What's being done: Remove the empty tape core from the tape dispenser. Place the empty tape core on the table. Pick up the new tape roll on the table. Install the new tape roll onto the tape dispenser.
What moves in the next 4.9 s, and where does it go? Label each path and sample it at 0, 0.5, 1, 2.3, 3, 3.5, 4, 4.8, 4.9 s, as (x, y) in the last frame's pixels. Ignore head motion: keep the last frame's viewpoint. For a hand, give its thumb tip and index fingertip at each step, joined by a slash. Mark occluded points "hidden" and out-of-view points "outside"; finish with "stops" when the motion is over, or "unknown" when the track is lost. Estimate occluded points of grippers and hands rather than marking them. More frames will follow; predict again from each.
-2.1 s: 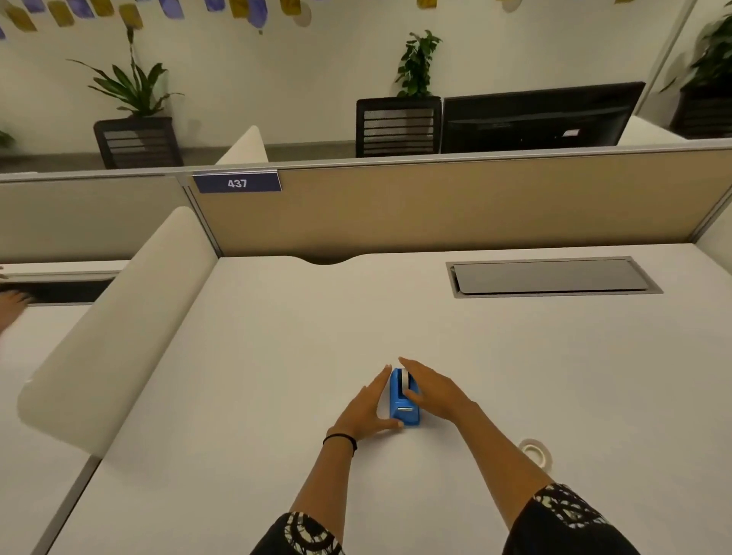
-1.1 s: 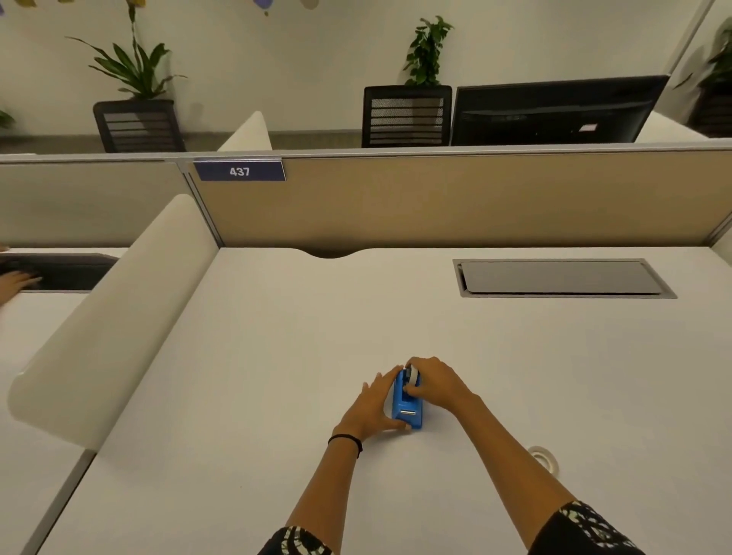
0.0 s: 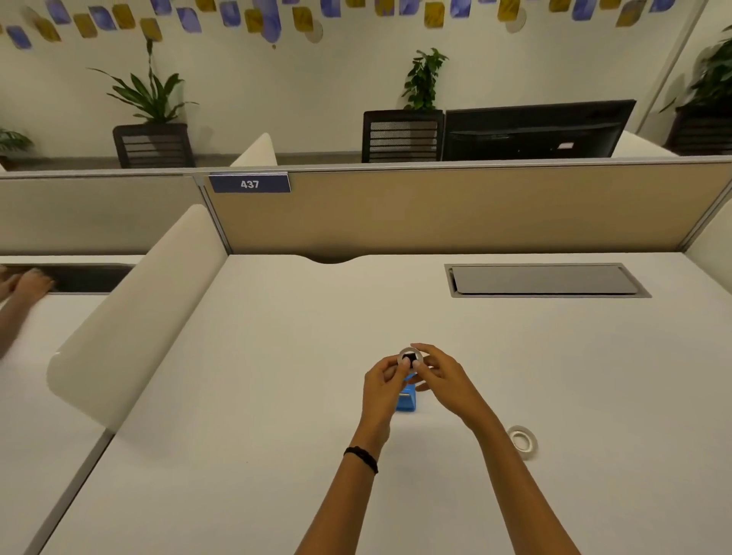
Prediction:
thin white empty tape core: (411, 357) (413, 379) (416, 387) (459, 407) (483, 361) stops
full whitish tape roll: (520, 442) (520, 442) (520, 442) (520, 442) (520, 442) (520, 442) (505, 444) (427, 419) (426, 421)
small black tape spindle: (411, 359) (413, 382) (418, 388) (401, 398) (399, 398) (404, 402) (412, 420) (418, 423) (417, 424)
left hand: (409, 358)/(413, 358) (408, 378)/(407, 371) (411, 383)/(410, 377) (393, 396)/(402, 389) (401, 397)/(401, 391) (405, 402)/(406, 395) (412, 417)/(416, 410) stops
right hand: (412, 358)/(409, 346) (413, 378)/(419, 380) (418, 382)/(427, 386) (467, 405)/(466, 410) (504, 373)/(500, 367) (509, 443)/(511, 421) (495, 452)/(493, 431) (419, 414)/(420, 397) (419, 417)/(418, 397)

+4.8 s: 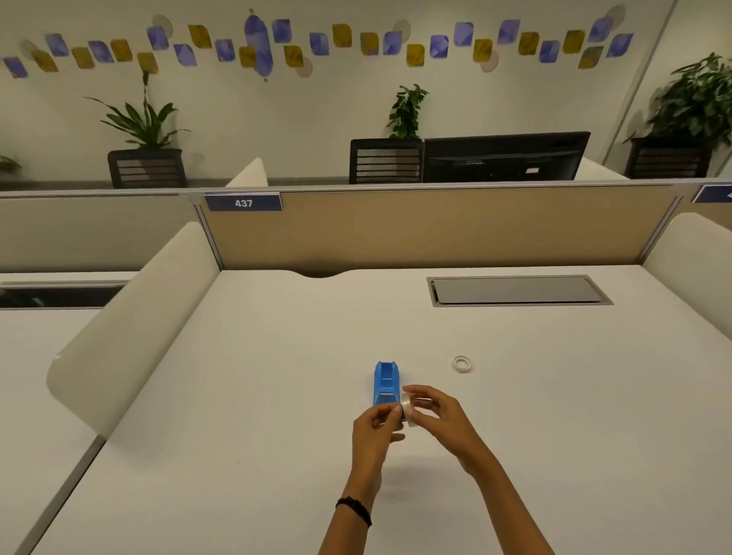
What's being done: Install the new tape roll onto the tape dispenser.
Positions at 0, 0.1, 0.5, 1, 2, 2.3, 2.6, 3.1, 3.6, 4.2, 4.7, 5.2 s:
full whitish tape roll: (407, 407) (406, 409) (409, 408) (409, 416) (399, 388) (399, 394) (396, 401) (388, 362) (384, 359) (388, 367) stops
small black tape spindle: (400, 413) (400, 414) (404, 413) (403, 405) (401, 390) (402, 395) (400, 402) (389, 365) (388, 367) (387, 370) (387, 370) hidden
left hand: (397, 406)/(400, 403) (397, 406)/(399, 404) (403, 405)/(408, 407) (401, 406)/(406, 406) (396, 383)/(398, 387) (395, 389)/(398, 390) (391, 399)/(393, 398) (375, 376)/(367, 360) (401, 390)/(385, 352) (400, 392)/(386, 356) (398, 388)/(382, 356) (389, 375)/(385, 356)
right hand: (401, 403)/(401, 388) (400, 405)/(400, 387) (402, 407)/(403, 388) (400, 405)/(400, 396) (399, 391)/(394, 370) (392, 400)/(388, 377) (390, 407)/(388, 384) (381, 372)/(384, 351) (380, 367)/(380, 350) (384, 372)/(384, 356) (382, 376)/(383, 360) (387, 365)/(385, 362)

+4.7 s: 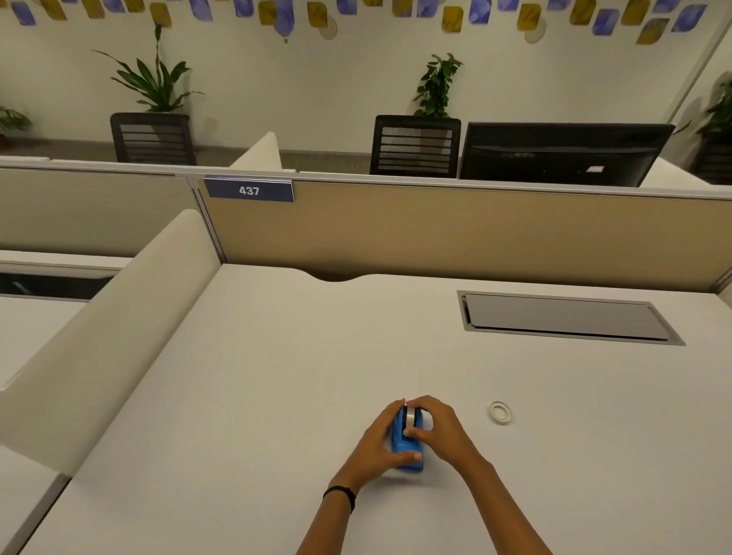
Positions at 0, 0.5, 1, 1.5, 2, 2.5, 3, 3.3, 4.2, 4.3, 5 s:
left hand: (423, 448)/(404, 400) (412, 427)/(409, 402) (411, 425)/(410, 404) (411, 425)/(408, 403) (408, 419)/(409, 404) (413, 428)/(409, 406) (412, 423)/(411, 405) (410, 417)/(410, 406) (409, 424)/(408, 406) stops
right hand: (404, 427)/(406, 406) (411, 415)/(408, 409) (419, 409)/(414, 409) (421, 418)/(411, 409) (417, 416)/(413, 414) (415, 420)/(413, 411) (414, 418)/(413, 411) (414, 436)/(414, 418) unknown

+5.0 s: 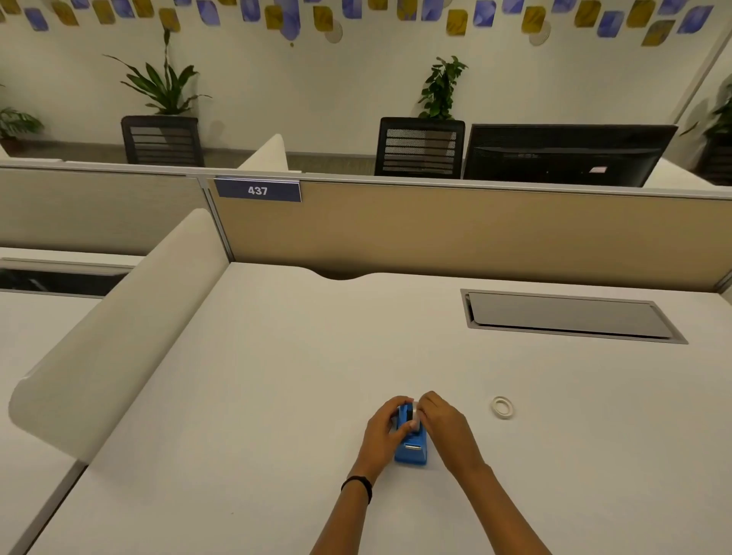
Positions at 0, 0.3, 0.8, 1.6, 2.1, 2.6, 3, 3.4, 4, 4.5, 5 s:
right hand: (409, 417)/(419, 409) (401, 411)/(430, 392) (418, 403)/(417, 404) (421, 404)/(420, 407) (420, 406)/(425, 410) (425, 405)/(423, 409) (425, 405)/(424, 410) (421, 408)/(422, 414) (415, 416)/(410, 408) (415, 418)/(411, 407) (422, 416)/(417, 413)

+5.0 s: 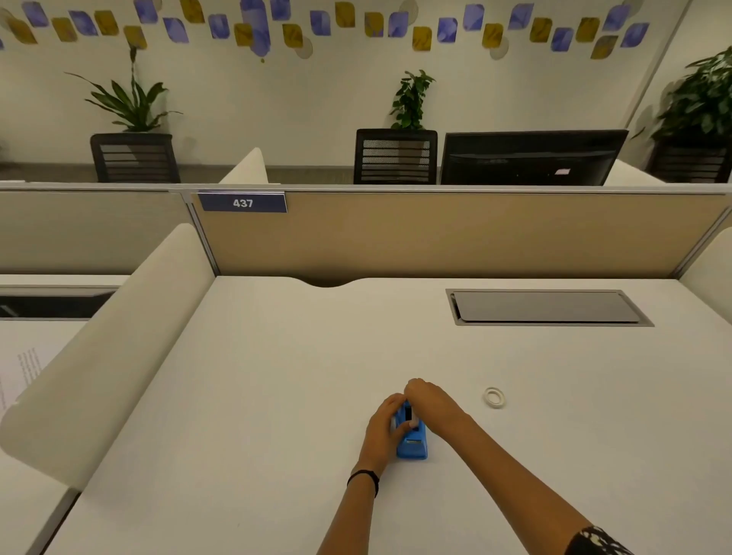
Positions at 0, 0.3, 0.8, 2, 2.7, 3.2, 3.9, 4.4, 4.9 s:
right hand: (420, 411)/(416, 407) (423, 400)/(419, 404) (422, 401)/(421, 408) (421, 401)/(421, 405) (415, 406)/(415, 410) (415, 401)/(417, 407) stops

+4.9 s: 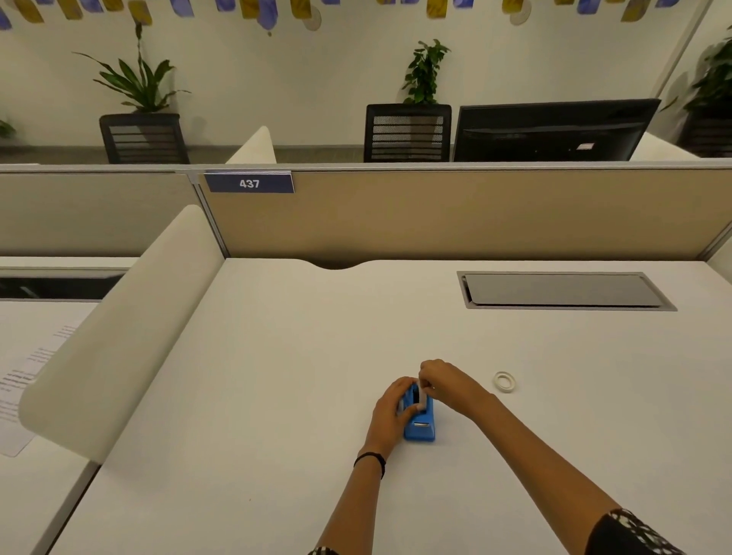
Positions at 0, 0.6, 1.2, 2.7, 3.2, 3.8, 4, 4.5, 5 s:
right hand: (427, 381)/(426, 385) (425, 390)/(424, 393) (426, 385)/(424, 389) (420, 390)/(421, 386) (424, 383)/(423, 385) (427, 392)/(426, 390) (424, 392)/(424, 391) (428, 379)/(426, 385) (424, 398)/(423, 395)

